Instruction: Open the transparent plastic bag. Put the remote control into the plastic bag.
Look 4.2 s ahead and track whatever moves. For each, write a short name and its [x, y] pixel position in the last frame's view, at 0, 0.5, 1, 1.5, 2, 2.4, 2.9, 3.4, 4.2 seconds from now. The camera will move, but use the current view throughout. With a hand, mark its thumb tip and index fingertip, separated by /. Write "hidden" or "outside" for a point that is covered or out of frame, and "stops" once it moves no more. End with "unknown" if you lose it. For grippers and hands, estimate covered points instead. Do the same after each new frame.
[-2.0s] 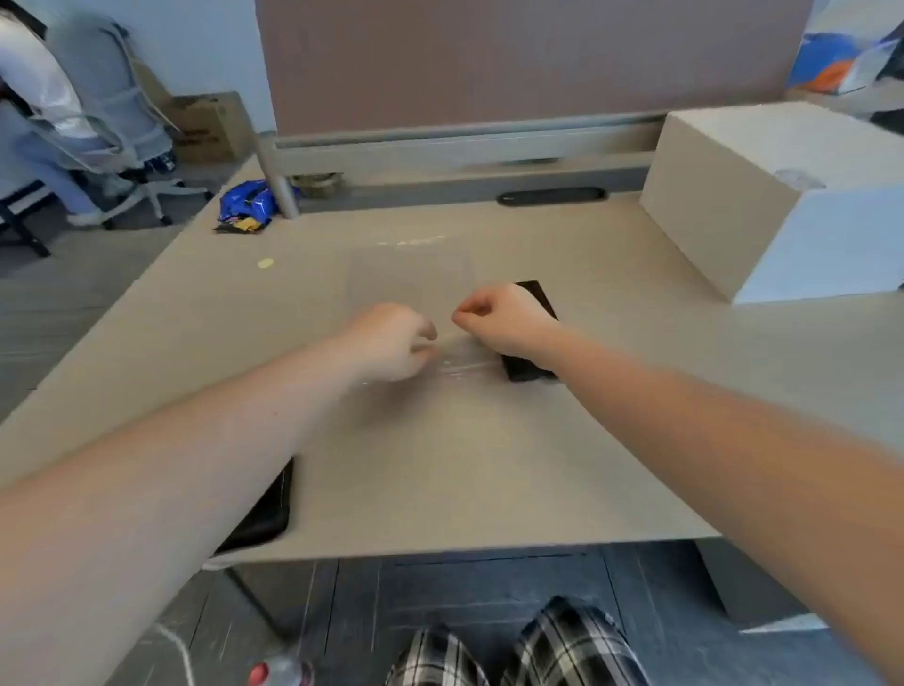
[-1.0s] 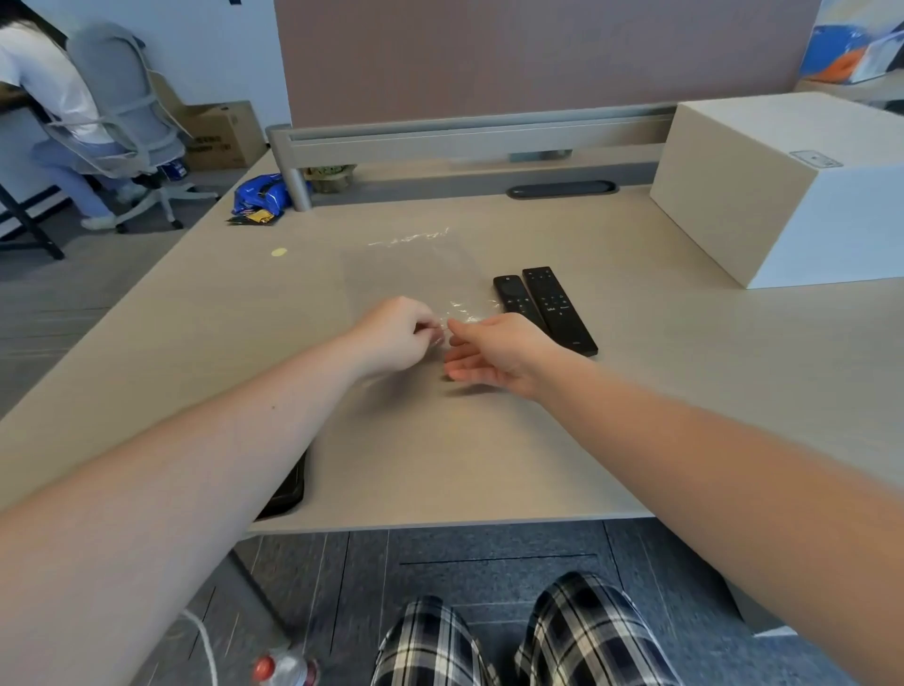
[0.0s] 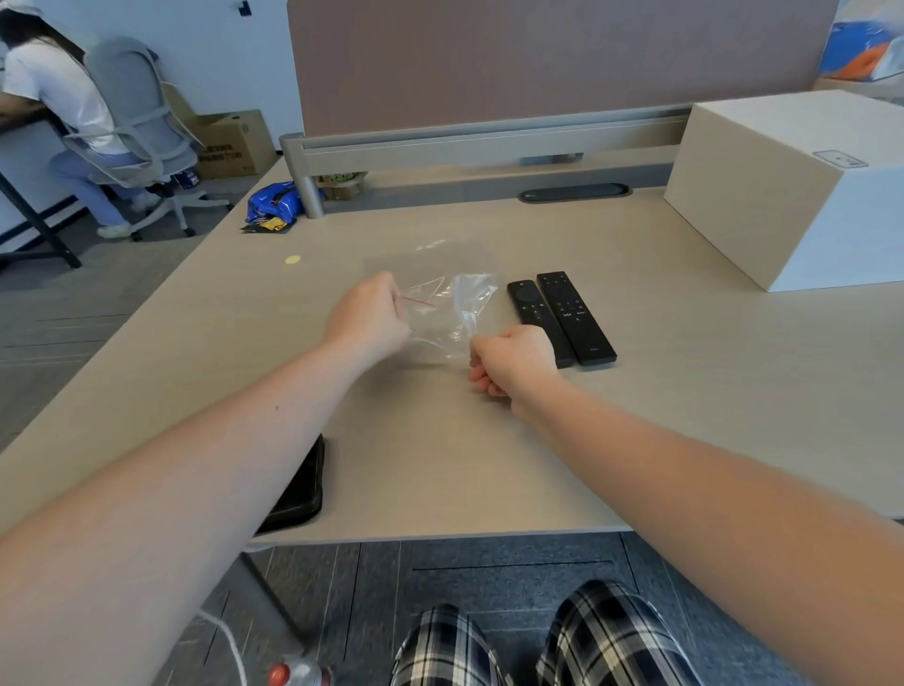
transparent plastic zip bag: [438, 300] [448, 303] [462, 304] [462, 287] [466, 287] [479, 288] [483, 281] [477, 283] [476, 294]
short black remote control: [537, 318] [537, 318] [549, 317] [589, 262] [541, 328] [520, 328] [465, 311] [451, 297] [446, 281]
left hand: [392, 301]/[397, 305] [383, 273]/[402, 276] [427, 322]/[447, 324] [450, 313]/[445, 302] [429, 306]/[435, 307] [477, 314]/[480, 314] [469, 315]/[481, 314] [460, 322]/[469, 323] [459, 307]/[461, 313]
right hand: [481, 358]/[475, 362] [507, 367]/[496, 373] [543, 351]/[552, 342] [594, 283]/[593, 277] [559, 341]/[557, 327] [519, 342]/[529, 356] [467, 348]/[479, 331] [467, 335]/[471, 321] [512, 304]/[522, 326]

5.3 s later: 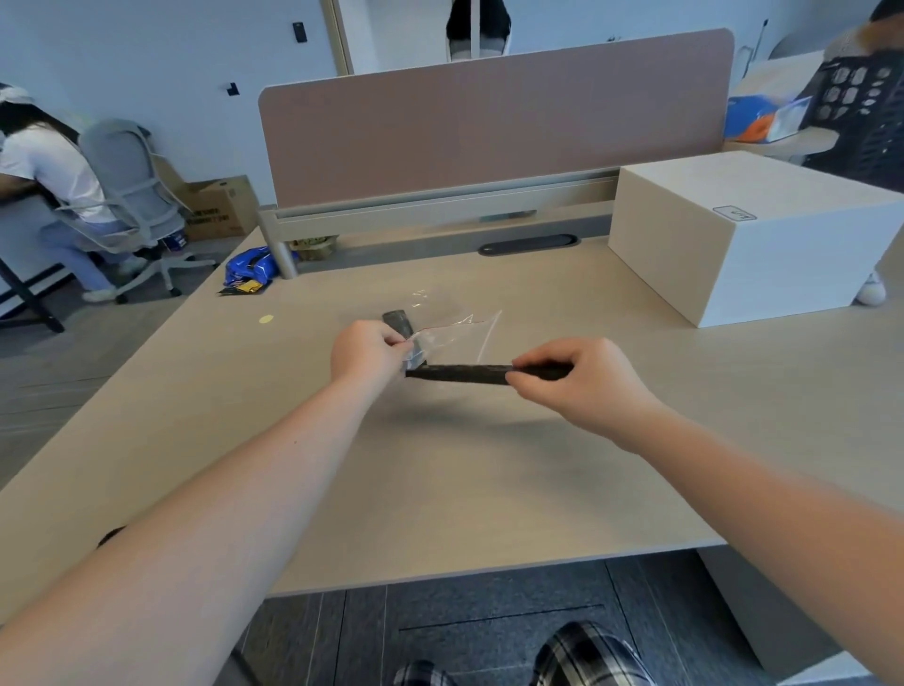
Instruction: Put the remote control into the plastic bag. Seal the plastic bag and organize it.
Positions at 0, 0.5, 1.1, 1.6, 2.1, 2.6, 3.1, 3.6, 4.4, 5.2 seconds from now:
transparent plastic zip bag: [444, 328] [434, 334] [438, 341] [428, 338] [428, 351] [426, 342] [418, 336] [414, 333] [419, 336] [427, 341]
long black remote control: [487, 373] [461, 369] [437, 349] [421, 322] stops
left hand: [411, 342]/[413, 350] [434, 353]/[436, 354] [429, 362]/[431, 368] [423, 367]/[425, 372] [410, 398]/[404, 396] [414, 398]/[414, 381] [406, 378]/[405, 384] [396, 371]/[392, 383] [398, 384]/[389, 399] [394, 396]/[391, 406]
right hand: [512, 375]/[513, 366] [461, 387]/[480, 383] [463, 393]/[469, 391] [450, 380]/[440, 358] [509, 371]/[495, 357] [515, 355]/[508, 361] [442, 400]/[440, 376] [424, 382]/[432, 392] [446, 392]/[441, 399] [552, 389]/[538, 386]

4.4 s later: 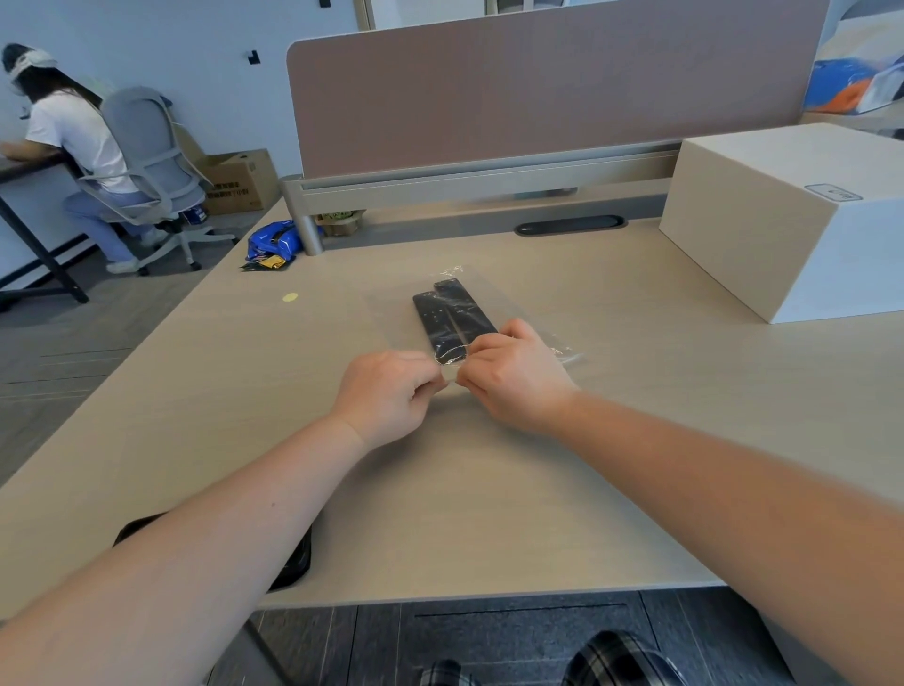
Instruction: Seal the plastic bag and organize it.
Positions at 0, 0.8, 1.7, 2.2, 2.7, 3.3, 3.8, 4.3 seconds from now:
transparent plastic zip bag: [460, 322] [468, 328] [484, 333] [488, 348] [488, 343] [616, 288] [627, 270] [622, 275]
short black remote control: [439, 327] [439, 327] [439, 327] [439, 327] [469, 320] [604, 270] [613, 257] [608, 261]
long black remote control: [468, 313] [468, 313] [468, 313] [468, 313] [497, 309] [630, 266] [639, 253] [634, 257]
left hand: [438, 375]/[427, 391] [432, 388]/[429, 398] [464, 386]/[453, 381] [416, 339]/[383, 327] [432, 334]/[444, 324] [568, 277]/[565, 268] [586, 258]/[580, 253] [585, 262]/[571, 252]
right hand: [487, 385]/[482, 393] [602, 386]/[588, 382] [614, 358]/[595, 353] [581, 309]/[587, 308] [546, 316]/[547, 316] [687, 273]/[686, 272] [711, 259]/[699, 247] [687, 262]/[689, 259]

